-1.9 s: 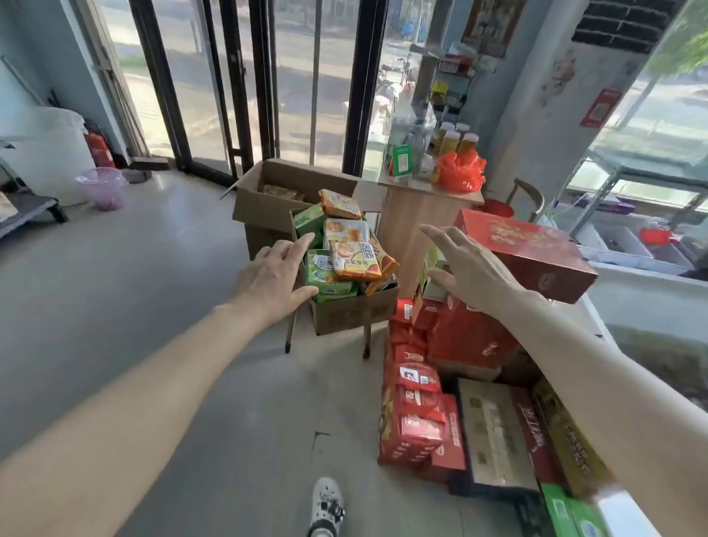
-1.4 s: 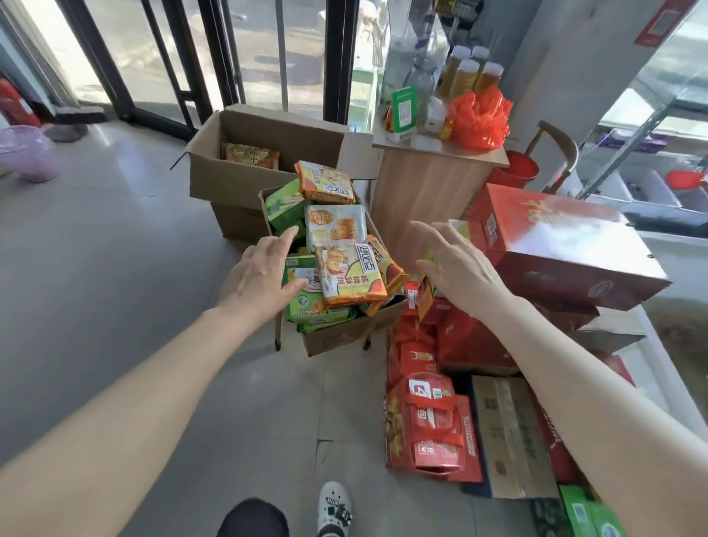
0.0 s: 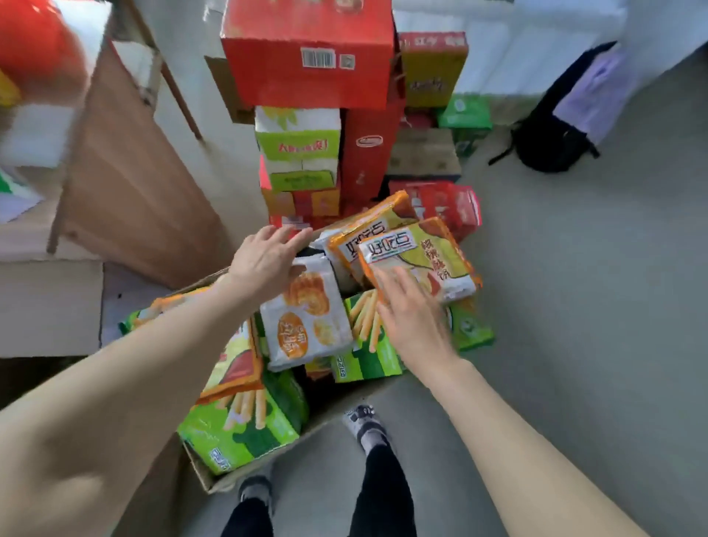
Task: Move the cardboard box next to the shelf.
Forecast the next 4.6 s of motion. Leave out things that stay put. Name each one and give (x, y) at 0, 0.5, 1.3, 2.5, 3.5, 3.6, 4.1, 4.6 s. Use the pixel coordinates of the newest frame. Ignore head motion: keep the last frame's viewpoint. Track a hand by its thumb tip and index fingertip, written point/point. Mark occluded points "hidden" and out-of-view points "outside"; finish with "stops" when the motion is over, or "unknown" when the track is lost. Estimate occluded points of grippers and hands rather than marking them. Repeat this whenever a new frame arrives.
small cardboard box of biscuits: (304, 349) (313, 348) (317, 356) (372, 437) outside outside outside outside
left hand: (306, 266)/(311, 222) (303, 272)/(301, 240) (258, 288)/(269, 265) (334, 357)/(365, 332) outside outside outside outside
right hand: (380, 304)/(378, 266) (345, 399)/(357, 383) (399, 373)/(399, 349) (484, 507)/(507, 474) outside outside outside outside

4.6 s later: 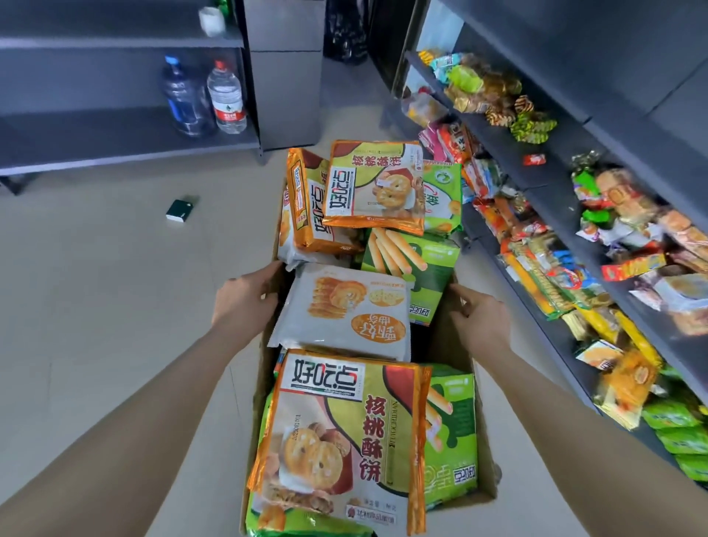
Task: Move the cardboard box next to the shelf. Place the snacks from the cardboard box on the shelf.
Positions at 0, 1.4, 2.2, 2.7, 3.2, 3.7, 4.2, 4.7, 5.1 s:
small cardboard box of biscuits: (371, 349) (398, 140) (387, 169) (385, 179) (387, 181) (387, 181) (387, 181) (387, 181) hidden
left hand: (267, 295)/(284, 259) (363, 89)/(370, 83) (363, 135)/(367, 130) (361, 146)/(363, 144) (362, 144)/(363, 143) (401, 83)/(402, 84) outside outside (497, 172)/(569, 158)
right hand: (459, 315)/(452, 285) (438, 101)/(436, 95) (414, 142)/(412, 137) (411, 154)/(409, 148) (416, 152)/(412, 149) (423, 87)/(420, 83) outside (511, 12)/outside (425, 192)/(495, 191)

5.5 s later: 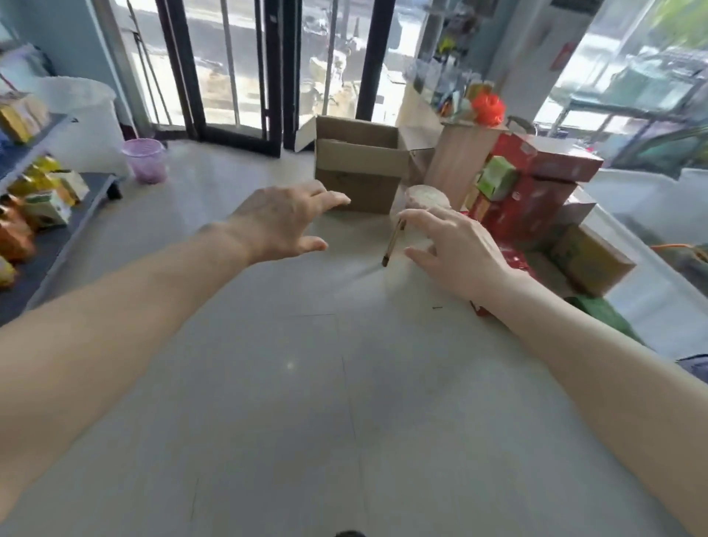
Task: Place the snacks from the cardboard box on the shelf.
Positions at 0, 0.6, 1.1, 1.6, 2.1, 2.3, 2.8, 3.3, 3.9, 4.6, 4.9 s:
large open cardboard box: (360, 164) (360, 164) (360, 164) (360, 164) (360, 164) (360, 164) (360, 164) (360, 164) (342, 160) (322, 144) (322, 139)
left hand: (325, 247)/(346, 194) (451, 138)/(464, 115) (464, 111)/(471, 94) (396, 86)/(399, 72) (366, 84)/(372, 78) (361, 89)/(368, 85) (363, 91)/(373, 89) (355, 121)/(367, 119) (349, 127)/(363, 127) (351, 113)/(361, 116) (359, 111)/(369, 113)
right hand: (407, 249)/(402, 213) (488, 151)/(490, 136) (499, 114)/(499, 104) (426, 90)/(424, 83) (383, 93)/(385, 88) (378, 98)/(382, 95) (371, 104)/(378, 102) (360, 136)/(371, 136) (343, 151)/(356, 150) (305, 129)/(319, 133) (296, 118)/(309, 121)

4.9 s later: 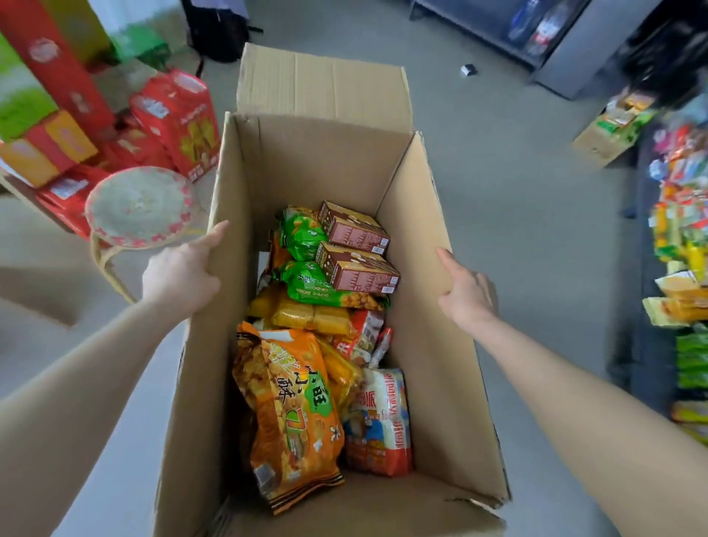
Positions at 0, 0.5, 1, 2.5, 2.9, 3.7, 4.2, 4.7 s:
large open cardboard box: (330, 327) (441, 234) (522, 199) (617, 205) (615, 231) (594, 186) stops
left hand: (197, 276)/(221, 214) (409, 114)/(439, 85) (525, 73)/(550, 60) (636, 119)/(646, 109) (644, 149)/(650, 138) outside (706, 34)/outside (694, 25)/(703, 24)
right hand: (450, 293)/(443, 242) (585, 199)/(595, 163) (656, 146)/(668, 123) outside (705, 186)/(705, 179) outside outside outside

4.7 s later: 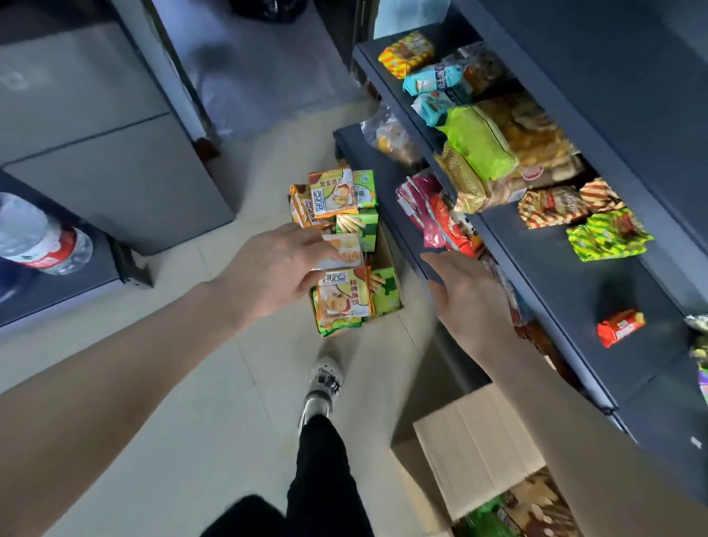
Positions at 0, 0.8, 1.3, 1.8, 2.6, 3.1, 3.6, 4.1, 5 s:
orange walnut cookie pack: (333, 192) (333, 192) (331, 193) (342, 210) (374, 195) (383, 37) outside outside outside
orange walnut cookie pack: (302, 206) (302, 206) (306, 208) (309, 210) (312, 192) (275, 14) outside outside outside
left hand: (312, 280)/(330, 258) (297, 170)/(307, 158) (305, 184)/(312, 173) (303, 195)/(307, 188) (305, 179)/(310, 164) outside outside outside outside
right hand: (438, 285)/(430, 259) (351, 195)/(355, 185) (341, 179)/(345, 157) (336, 197)/(351, 185) (372, 186)/(381, 190) (394, 30)/(421, 32) outside outside outside

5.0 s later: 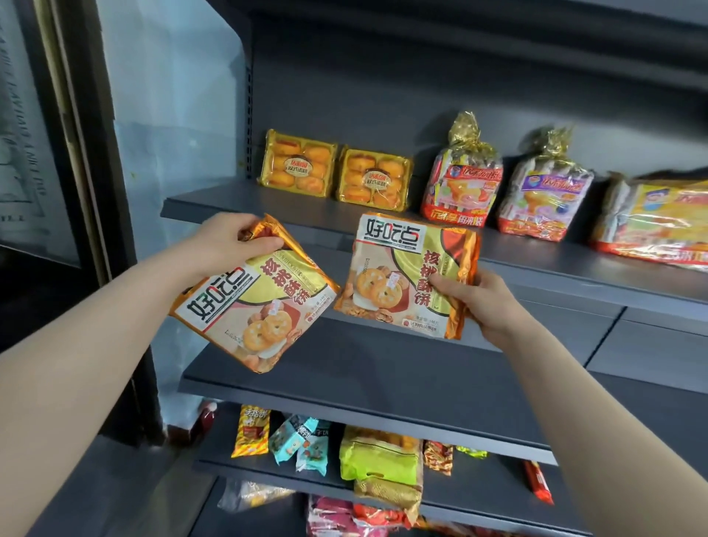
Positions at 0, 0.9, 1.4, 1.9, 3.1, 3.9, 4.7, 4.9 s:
orange walnut cookie pack: (409, 276) (494, 460) outside outside hidden hidden hidden hidden
orange walnut cookie pack: (257, 297) (341, 492) outside outside hidden hidden hidden hidden
left hand: (284, 242)/(273, 246) (356, 427)/(340, 423) outside outside outside outside outside outside
right hand: (428, 282)/(434, 276) (518, 472)/(513, 452) outside outside outside outside outside outside

